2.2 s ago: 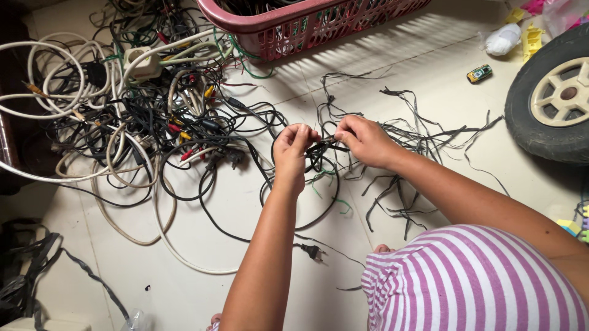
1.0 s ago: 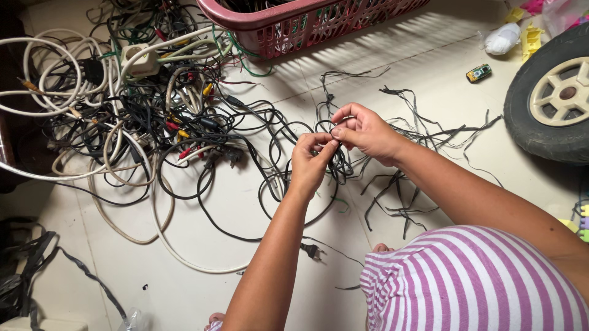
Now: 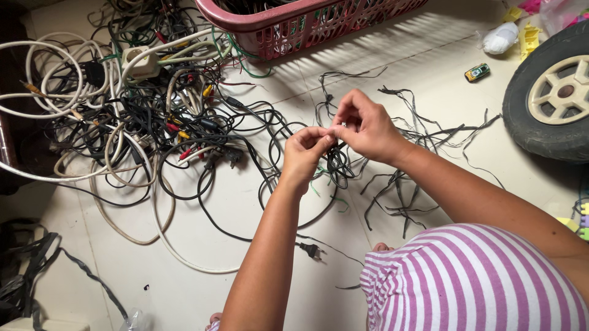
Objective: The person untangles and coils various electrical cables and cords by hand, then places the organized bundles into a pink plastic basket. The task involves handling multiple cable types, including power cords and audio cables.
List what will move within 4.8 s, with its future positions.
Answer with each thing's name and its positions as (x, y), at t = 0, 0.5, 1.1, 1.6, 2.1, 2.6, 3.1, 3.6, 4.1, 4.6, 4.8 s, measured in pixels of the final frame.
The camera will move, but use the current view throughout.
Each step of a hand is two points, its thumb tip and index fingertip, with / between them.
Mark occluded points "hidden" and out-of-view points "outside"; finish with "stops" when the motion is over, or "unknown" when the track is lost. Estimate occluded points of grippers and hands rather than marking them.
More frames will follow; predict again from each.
thin black cable bundle: (335, 154) (333, 152) (331, 150) (331, 147) (332, 148) (331, 151) (329, 148) (331, 143) (328, 141) (331, 136) (333, 132)
left hand: (331, 138)/(329, 136) (328, 135)/(329, 132) (325, 133)/(326, 130) (323, 130)/(323, 128) (330, 131)/(326, 129) (329, 135)/(328, 135) (324, 131)/(323, 129) (325, 131)/(323, 129) (322, 125)/(319, 125) (322, 130)/(315, 121) (329, 139)/(321, 125)
right hand: (334, 129)/(343, 115) (335, 133)/(320, 127) (338, 130)/(339, 128) (337, 139)/(339, 135) (337, 134)/(334, 122) (338, 140)/(333, 131) (334, 144)/(327, 120) (338, 133)/(336, 127) (333, 130)/(335, 130) (338, 129)/(339, 125) (341, 130)/(339, 127)

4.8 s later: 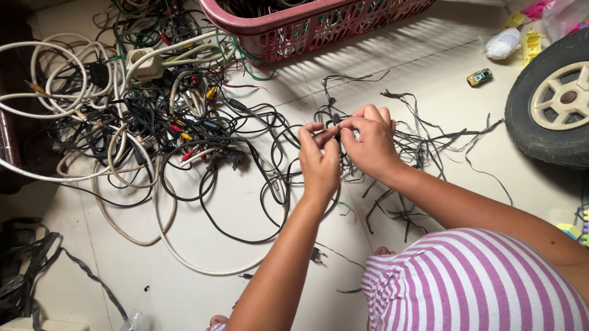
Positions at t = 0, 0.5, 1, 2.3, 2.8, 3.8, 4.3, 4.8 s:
thin black cable bundle: (335, 134) (331, 126) (331, 128) (327, 46) outside hidden hidden hidden
thick black power cord: (293, 191) (293, 191) (293, 191) (293, 191) (293, 191) (293, 191) (306, 145) (302, 158)
left hand: (331, 141)/(323, 127) (334, 137)/(330, 128) (332, 136)/(328, 133) (293, 54)/(289, 51) (255, 9)/(253, 14) (264, 74)/(257, 58) (257, 128)/(268, 132) (278, 142)/(266, 150)
right hand: (343, 132)/(341, 129) (344, 123)/(337, 124) (336, 131)/(334, 135) (335, 67)/(342, 54) outside (307, 104)/(307, 98) (308, 107)/(304, 110) (335, 136)/(337, 138)

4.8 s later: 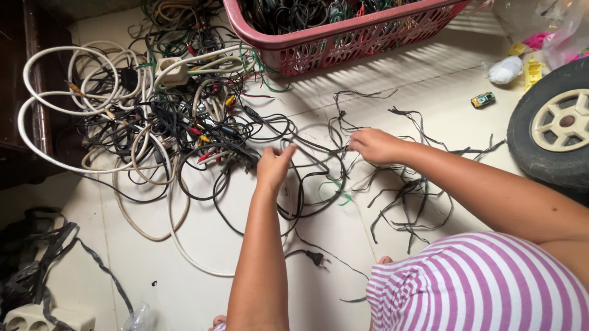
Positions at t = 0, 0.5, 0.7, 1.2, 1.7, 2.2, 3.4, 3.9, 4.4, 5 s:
thick black power cord: (313, 165) (315, 160) (310, 154) (304, 141) (295, 121) (314, 118) (339, 129) (318, 139) (290, 110) (330, 107)
pile of black tie strips: (407, 179) (407, 179) (407, 179) (408, 168) (409, 166) (418, 157) (412, 168) stops
left hand: (294, 147)/(282, 154) (303, 150)/(295, 143) (323, 197)/(322, 188) (314, 167)/(307, 162) (298, 126)/(301, 127) (314, 129)/(320, 129) (352, 132)/(338, 144) (287, 96)/(296, 114) (274, 96)/(281, 115) (357, 148)/(322, 116)
right hand: (348, 145)/(349, 147) (356, 184)/(350, 178) (377, 161)/(372, 157) (362, 160)/(353, 151) (376, 143)/(394, 130) (341, 147)/(349, 124) (371, 68)/(370, 54) (340, 146)/(335, 170) (349, 99)/(358, 90) (360, 91)/(374, 84)

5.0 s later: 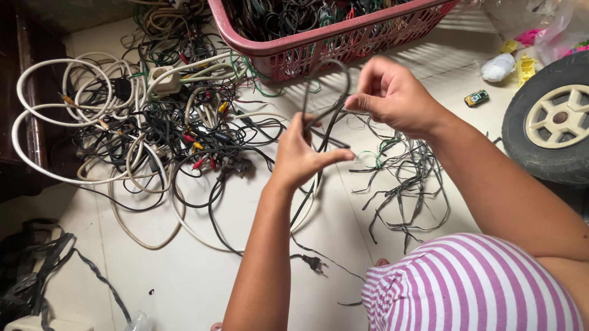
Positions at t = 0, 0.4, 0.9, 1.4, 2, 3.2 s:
thick black power cord: (322, 115) (327, 115) (331, 116) (326, 129) (247, 127) (346, 126)
left hand: (349, 156)/(314, 125) (352, 136)/(310, 109) (351, 143)/(328, 139) (338, 128)/(339, 151) (239, 105)/(258, 134) (355, 141)/(343, 151)
right hand: (350, 99)/(364, 93) (353, 97)/(365, 84) (347, 91)/(364, 77) (352, 88)/(366, 71) (342, 113)/(343, 114) (371, 69)/(374, 73)

